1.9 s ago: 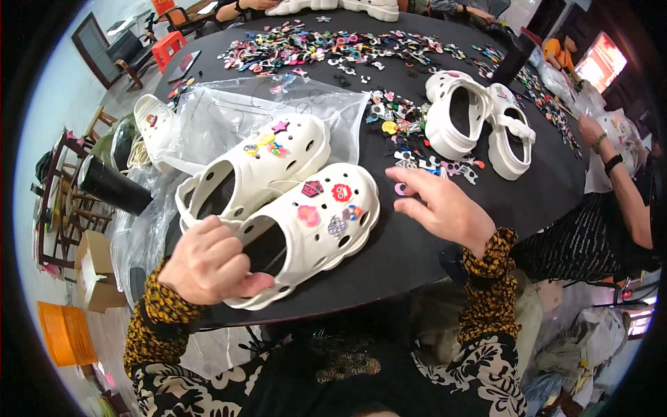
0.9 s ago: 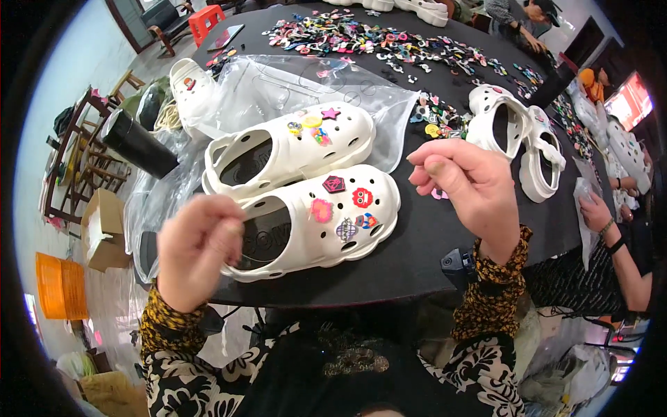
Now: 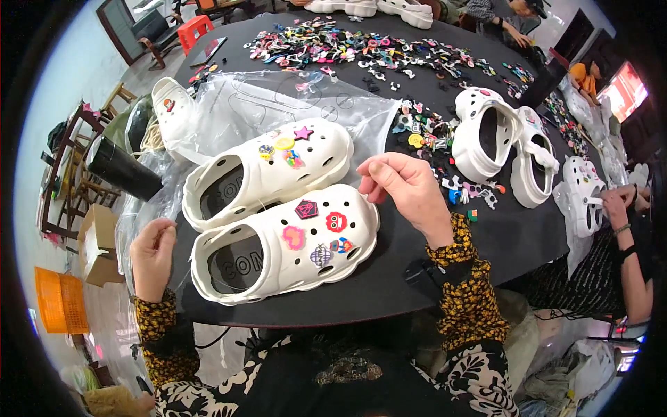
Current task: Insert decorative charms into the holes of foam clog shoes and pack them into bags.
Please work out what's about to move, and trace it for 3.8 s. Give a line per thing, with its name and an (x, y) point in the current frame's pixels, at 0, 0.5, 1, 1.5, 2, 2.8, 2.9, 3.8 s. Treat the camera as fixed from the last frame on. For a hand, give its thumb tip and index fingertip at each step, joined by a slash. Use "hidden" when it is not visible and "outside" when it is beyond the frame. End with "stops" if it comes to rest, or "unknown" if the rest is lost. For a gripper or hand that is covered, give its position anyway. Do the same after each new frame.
left hand: (164, 228)/(165, 221) (213, 227)/(233, 173) (231, 243)/(254, 228) (222, 287)/(247, 248) (246, 296)/(253, 253) (292, 247)/(304, 231) (290, 252)/(300, 233) (291, 262)/(297, 228)

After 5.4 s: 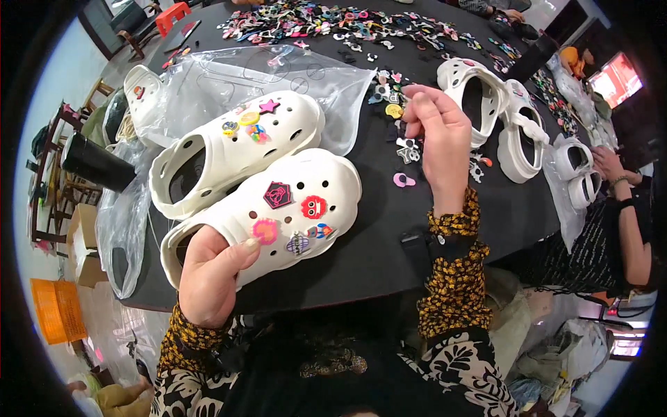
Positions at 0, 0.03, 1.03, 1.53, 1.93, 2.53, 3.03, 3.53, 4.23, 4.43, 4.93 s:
small pink charm: (403, 180) (403, 180) (404, 180) (402, 181) (411, 174) (289, 229) (279, 223) (287, 222) stops
left hand: (252, 244)/(258, 205) (253, 244)/(259, 205) (252, 247)/(260, 206) (250, 246)/(261, 207) (251, 249)/(262, 208) (257, 245)/(274, 204) (258, 241)/(275, 207) (257, 239)/(275, 206) (260, 234)/(277, 209) (260, 234)/(277, 210) (264, 237)/(275, 218)
right hand: (404, 101)/(389, 100) (412, 99)/(398, 97) (405, 167)/(407, 162) (409, 186)/(415, 177) (415, 168)/(414, 166) (327, 217)/(312, 208) (314, 230)/(297, 211) (322, 233)/(303, 216) (327, 221)/(307, 201) (325, 227)/(305, 207) (326, 250)/(308, 217)

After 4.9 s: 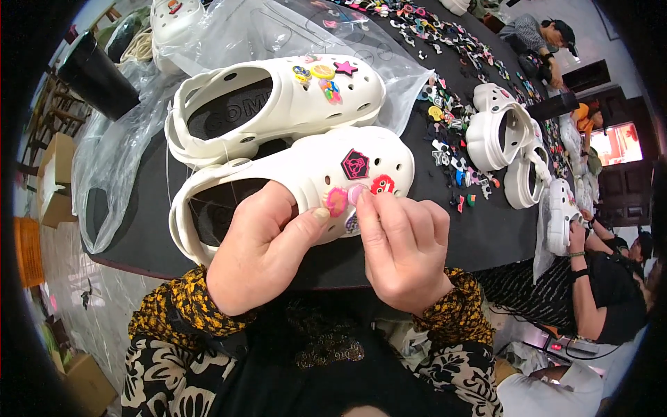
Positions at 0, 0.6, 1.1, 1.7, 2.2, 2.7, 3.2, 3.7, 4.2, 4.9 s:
white clog with star and yellow charms: (277, 106) (277, 106) (277, 106) (277, 106) (277, 106) (291, 94) (296, 84) stops
small pink charm: (357, 194) (354, 188) (361, 189) (358, 177) stops
white-edged red and yellow charm: hidden hidden hidden hidden hidden hidden hidden hidden (456, 162) (473, 204)
left hand: (324, 210)/(331, 189) (321, 222)/(311, 216) (319, 202)/(332, 175) (312, 216)/(316, 191) (231, 118)/(246, 123) (274, 70)/(267, 102) (270, 75)/(277, 88) (265, 98)/(267, 103) (280, 96)/(276, 107) (278, 94)/(275, 104)
right hand: (373, 234)/(370, 197) (367, 237)/(357, 199) (403, 216)/(388, 191) (394, 228)/(380, 197) (468, 201)/(465, 174) (562, 184)/(562, 165) (471, 155)/(463, 146) (441, 152)/(443, 143) (462, 152)/(463, 150) (472, 205)/(485, 202)

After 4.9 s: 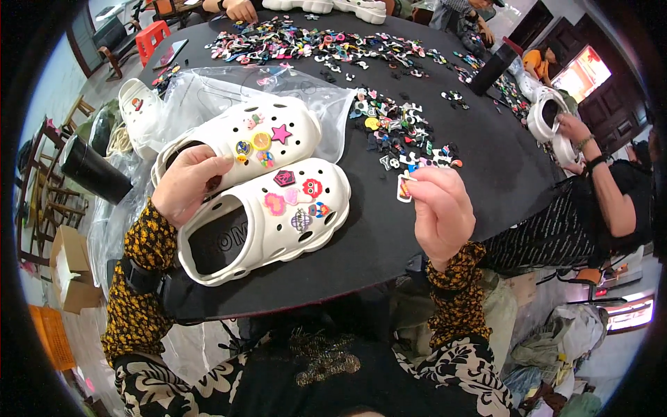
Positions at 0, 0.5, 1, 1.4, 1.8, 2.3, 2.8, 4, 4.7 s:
white clog with star and yellow charms: (240, 143) (239, 143) (236, 147) (233, 149) (234, 146) (230, 149) (221, 151) stops
white-edged red and yellow charm: (404, 188) (392, 184) (372, 162) (480, 92) (476, 39) (244, 121) (233, 135) (232, 140) (233, 143)
left hand: (228, 157)/(229, 166) (233, 158)/(233, 167) (236, 158)/(239, 167) (235, 159)/(239, 166) (236, 158)/(239, 166) (234, 148)/(242, 156) (236, 152)/(237, 161) (240, 160)/(247, 166) (240, 163)/(247, 164)
right hand: (409, 189)/(409, 182) (403, 185)/(402, 176) (392, 162)/(393, 149) (491, 106)/(494, 69) (486, 55)/(480, 18) (261, 117)/(254, 113) (249, 129)/(249, 124) (272, 150)/(247, 144) (269, 153)/(246, 144)

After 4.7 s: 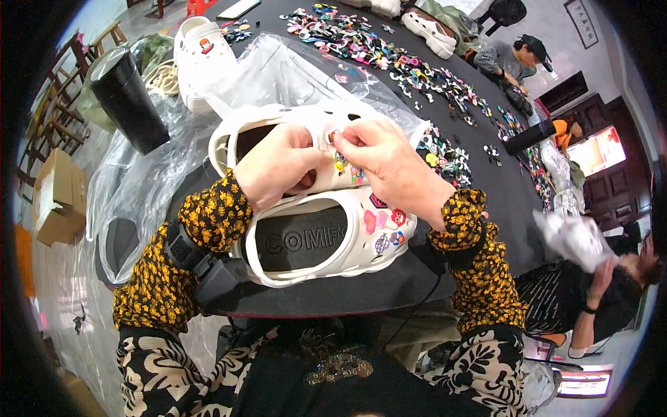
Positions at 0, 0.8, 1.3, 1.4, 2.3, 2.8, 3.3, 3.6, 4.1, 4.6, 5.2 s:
white clog with red and pink charms: (330, 236) (330, 236) (330, 236) (331, 223) (328, 214) (332, 185) (250, 154) (227, 176) (240, 189) (259, 183) (256, 177)
white clog with star and yellow charms: (307, 139) (310, 141) (313, 138) (310, 138) (308, 129) (314, 99) (228, 65) (201, 73) hidden hidden hidden
clear plastic bag: (307, 78) (307, 78) (307, 78) (307, 78) (307, 78) (307, 78) (307, 78) (307, 78) (317, 120) (322, 117) (334, 152)
left hand: (329, 159)/(333, 162) (321, 142)/(317, 158) (311, 231)/(305, 181) (304, 224)/(292, 183) (286, 181)/(296, 167) (270, 152)/(286, 142) (149, 177)/(165, 157) (150, 185)/(161, 166) (170, 187)/(184, 168) (195, 187)/(212, 165) (171, 171)/(202, 161)
right hand: (359, 159)/(339, 143) (417, 238)/(407, 220) (423, 252)/(420, 234) (423, 254)/(420, 236) (408, 254)/(408, 242) (406, 255)/(403, 244) (440, 237)/(444, 208) (379, 207)/(380, 158) (354, 206)/(344, 156) (363, 200)/(361, 146) (377, 229)/(370, 216)

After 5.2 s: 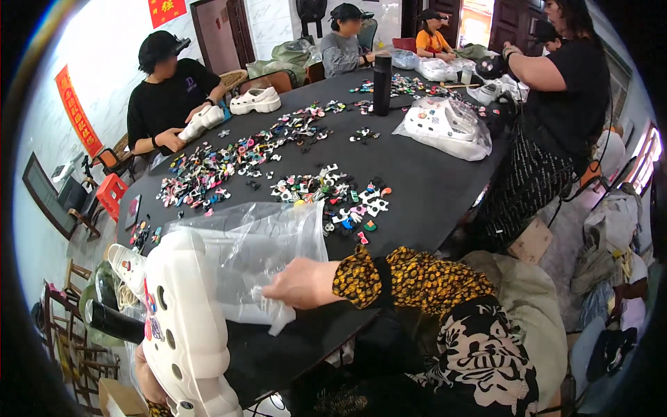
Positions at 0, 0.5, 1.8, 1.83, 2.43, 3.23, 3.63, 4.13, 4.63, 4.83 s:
white clog with red and pink charms: (190, 323) (192, 314) (376, 147) (376, 146) (405, 147) stops
white clog with star and yellow charms: hidden hidden (349, 123) (350, 123) (363, 164) stops
clear plastic bag: (253, 259) (290, 155) (390, 172) (393, 172) (400, 190) (388, 189) stops
left hand: (154, 347)/(166, 332) (159, 336)/(165, 322) (333, 157)/(333, 149) (335, 156)/(336, 148) (359, 136)/(357, 141) (338, 203)/(342, 200) (320, 310)/(325, 311) (337, 324)/(336, 327) (331, 325)/(331, 328) (334, 321)/(330, 326)
right hand: (288, 296)/(277, 292) (369, 114)/(379, 110) (426, 195)/(427, 187) (425, 195)/(426, 187) (428, 195)/(432, 189) (443, 190)/(444, 182) (474, 227)/(475, 218) (496, 326)/(496, 324) (486, 345)/(490, 341) (488, 333)/(492, 329)

